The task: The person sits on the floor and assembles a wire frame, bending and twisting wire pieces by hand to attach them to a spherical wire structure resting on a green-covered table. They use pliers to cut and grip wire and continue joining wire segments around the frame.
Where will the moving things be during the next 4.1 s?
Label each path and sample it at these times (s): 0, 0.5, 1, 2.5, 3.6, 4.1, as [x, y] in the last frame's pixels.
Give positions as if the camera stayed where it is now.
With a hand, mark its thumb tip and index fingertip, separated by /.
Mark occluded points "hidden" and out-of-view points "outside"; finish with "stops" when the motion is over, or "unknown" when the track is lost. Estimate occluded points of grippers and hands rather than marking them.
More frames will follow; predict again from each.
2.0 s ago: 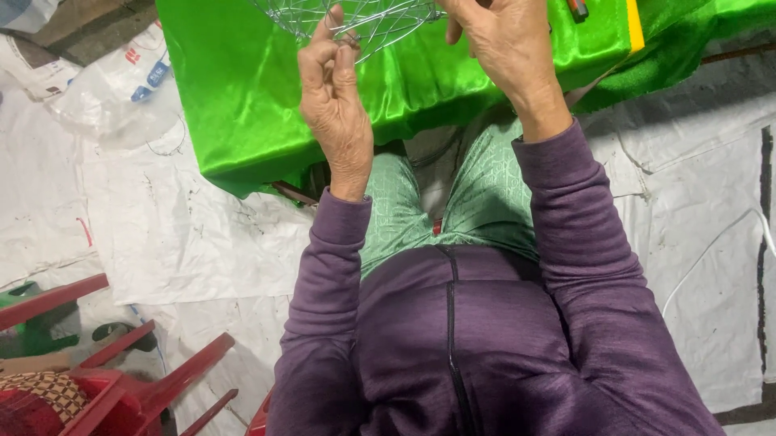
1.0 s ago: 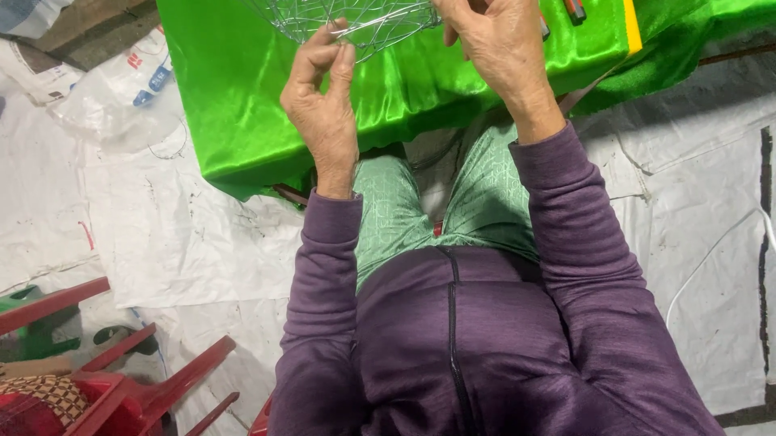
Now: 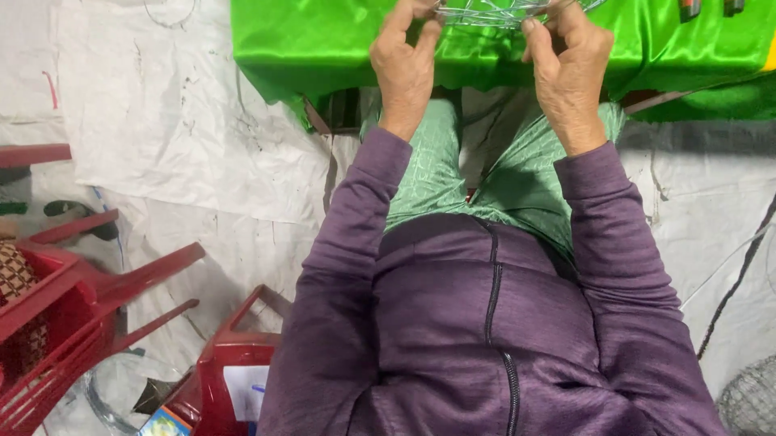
round wire cage: [497, 7] [463, 30] outside outside outside outside
small wire mesh panel: [485, 15] [446, 30] [439, 10] hidden hidden hidden
left hand: [439, 24]/[435, 6] [431, 39]/[408, 0] [414, 34]/outside [429, 73]/[434, 22] [398, 72]/[387, 26] [409, 68]/[408, 29]
right hand: [528, 23]/[530, 13] [598, 76]/[596, 54] [588, 213]/[585, 201] [459, 29]/[459, 37] [462, 58]/[459, 64] [468, 52]/[464, 58]

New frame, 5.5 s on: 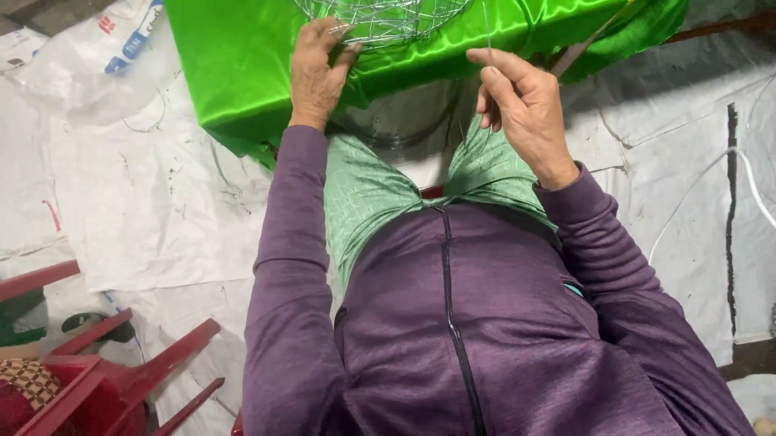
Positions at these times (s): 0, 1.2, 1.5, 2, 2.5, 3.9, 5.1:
round wire cage: [382, 12] [377, 4] [378, 6] [377, 6] [373, 4] outside outside
small wire mesh panel: [370, 27] [365, 21] [368, 21] [370, 17] [370, 12] [362, 0] outside
long thin wire strand: [487, 73] [462, 91] [464, 92] [462, 95] [461, 94] [470, 60] [467, 19]
left hand: [354, 48]/[347, 28] [341, 41]/[334, 23] [348, 42]/[339, 19] [347, 29]/[345, 16] [348, 27]/[342, 10] [340, 11]/outside outside
right hand: [487, 73]/[470, 52] [458, 98]/[451, 64] [460, 100]/[451, 67] [456, 103]/[447, 71] [456, 102]/[446, 71] [463, 62]/[454, 31] outside

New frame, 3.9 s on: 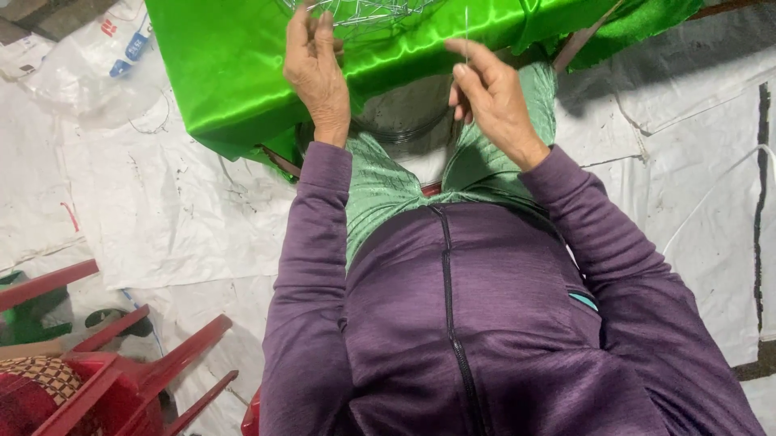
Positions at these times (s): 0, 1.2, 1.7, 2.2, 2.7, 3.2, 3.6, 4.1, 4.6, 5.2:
round wire cage: [361, 6] outside outside outside outside outside outside outside outside outside
small wire mesh panel: [352, 10] outside outside outside outside outside outside outside outside outside
long thin wire strand: [466, 67] [454, 32] outside [495, 3] [472, 10] [467, 17] [473, 19] [469, 26] [463, 28] [472, 28]
left hand: [329, 22]/[317, 4] outside outside outside outside [386, 45]/[401, 33] [383, 30]/[405, 25] [373, 23]/[405, 13] [399, 35]/[401, 5] [402, 9]/outside
right hand: [458, 69]/[448, 37] outside outside outside outside outside outside outside outside outside

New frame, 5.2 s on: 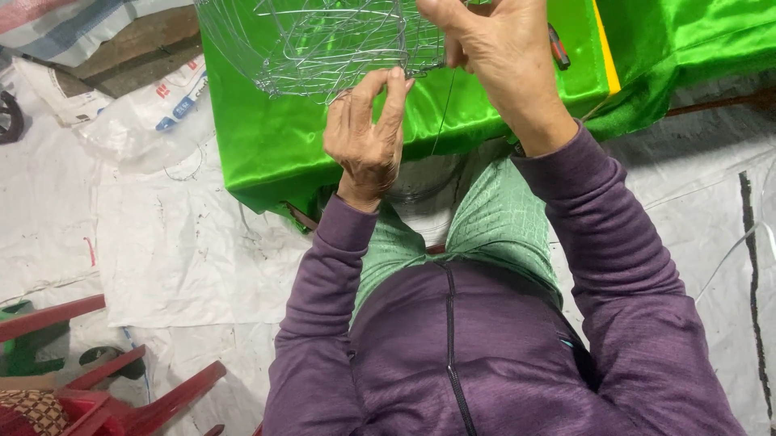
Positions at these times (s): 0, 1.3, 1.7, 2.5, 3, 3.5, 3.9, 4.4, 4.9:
round wire cage: [339, 34] [339, 40] [343, 40] [347, 43] [354, 53] [346, 76] [338, 80] [338, 100] [338, 100]
small wire mesh panel: [342, 56] [337, 59] [340, 59] [345, 66] [344, 81] [327, 150] [324, 147] [335, 150] [335, 155]
long thin wire strand: [449, 97] [437, 76] [433, 74] [430, 84] [440, 117] [437, 155] [431, 160] [429, 165] [424, 167]
left hand: [401, 82]/[402, 70] [393, 76]/[391, 62] [395, 77]/[394, 65] [398, 83]/[397, 70] [394, 108]/[390, 99] [367, 163]/[366, 163] [351, 173]/[356, 160] [340, 177]/[329, 173] [307, 156]/[298, 144]
right hand: [428, 4]/outside [450, 88]/[427, 66] [443, 87]/[422, 68] [439, 96]/[421, 73] [452, 133]/[434, 122] [443, 166]/[433, 172] [434, 173]/[428, 176] [430, 175]/[424, 178] [426, 179]/[419, 179]

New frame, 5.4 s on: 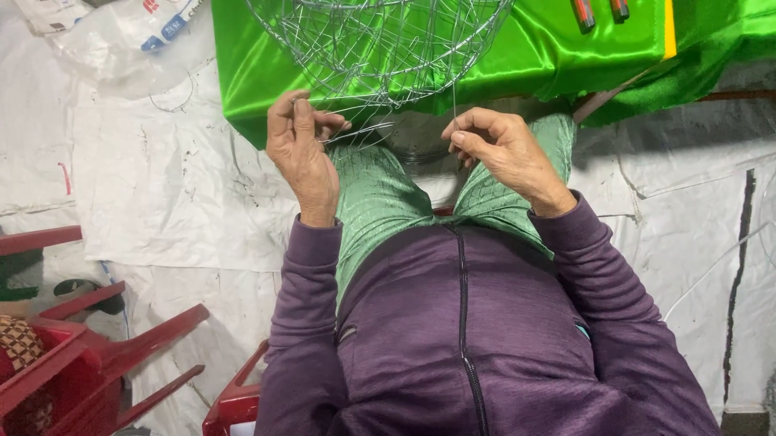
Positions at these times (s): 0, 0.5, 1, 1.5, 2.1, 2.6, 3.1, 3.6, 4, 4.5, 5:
small wire mesh panel: [346, 119] [353, 103] [360, 94] [325, 121] [367, 123] [346, 112] [353, 115] [354, 119] [352, 118] [346, 111] [353, 113]
long thin wire strand: [455, 124] [454, 125] [454, 127] [472, 111] [452, 113] hidden hidden hidden hidden hidden hidden
left hand: [297, 102]/[303, 92] [322, 99]/[324, 87] [350, 80]/[350, 63] [272, 110]/[277, 93] [312, 137]/[318, 126] [319, 124]/[311, 111] [330, 131]/[320, 124] [337, 129]/[326, 124] [334, 130]/[323, 122] [324, 129]/[310, 106] [325, 129]/[317, 111]
right hand: [454, 135]/[447, 136] [454, 139]/[447, 140] [454, 142]/[447, 141] [468, 115]/[456, 120] [407, 125]/[399, 128] [393, 107]/[389, 116] [400, 90]/[395, 102] [398, 93]/[396, 111] [397, 96]/[391, 116] [399, 95]/[392, 108] [426, 83]/[436, 69]

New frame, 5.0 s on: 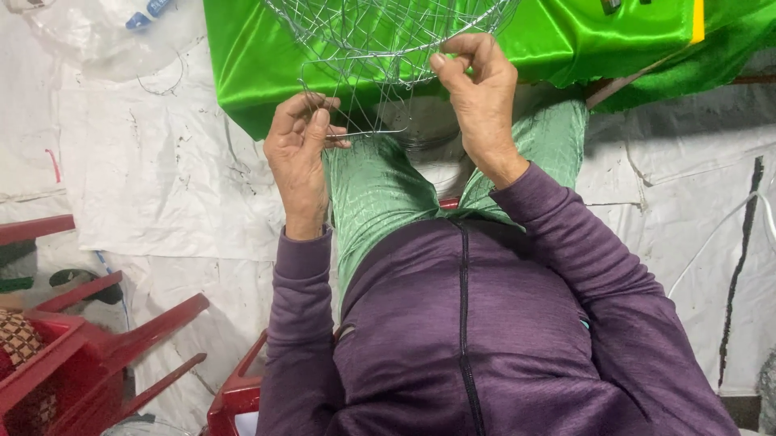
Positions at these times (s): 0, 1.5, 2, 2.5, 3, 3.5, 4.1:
small wire mesh panel: [356, 97] [389, 110] [389, 107] [490, 129] [479, 134] [479, 130] [432, 98]
left hand: [327, 114]/[317, 94] [365, 123]/[368, 108] [360, 125]/[366, 107] [449, 139]/[456, 141] [434, 139]/[445, 145] [434, 131]/[443, 137] [394, 114]/[407, 110]
right hand: [434, 65]/[446, 49] [446, 115]/[441, 99] [508, 71]/[467, 83] [533, 51]/[495, 90] [566, 123]/[557, 52] [553, 111]/[564, 93] [482, 148]/[493, 83]

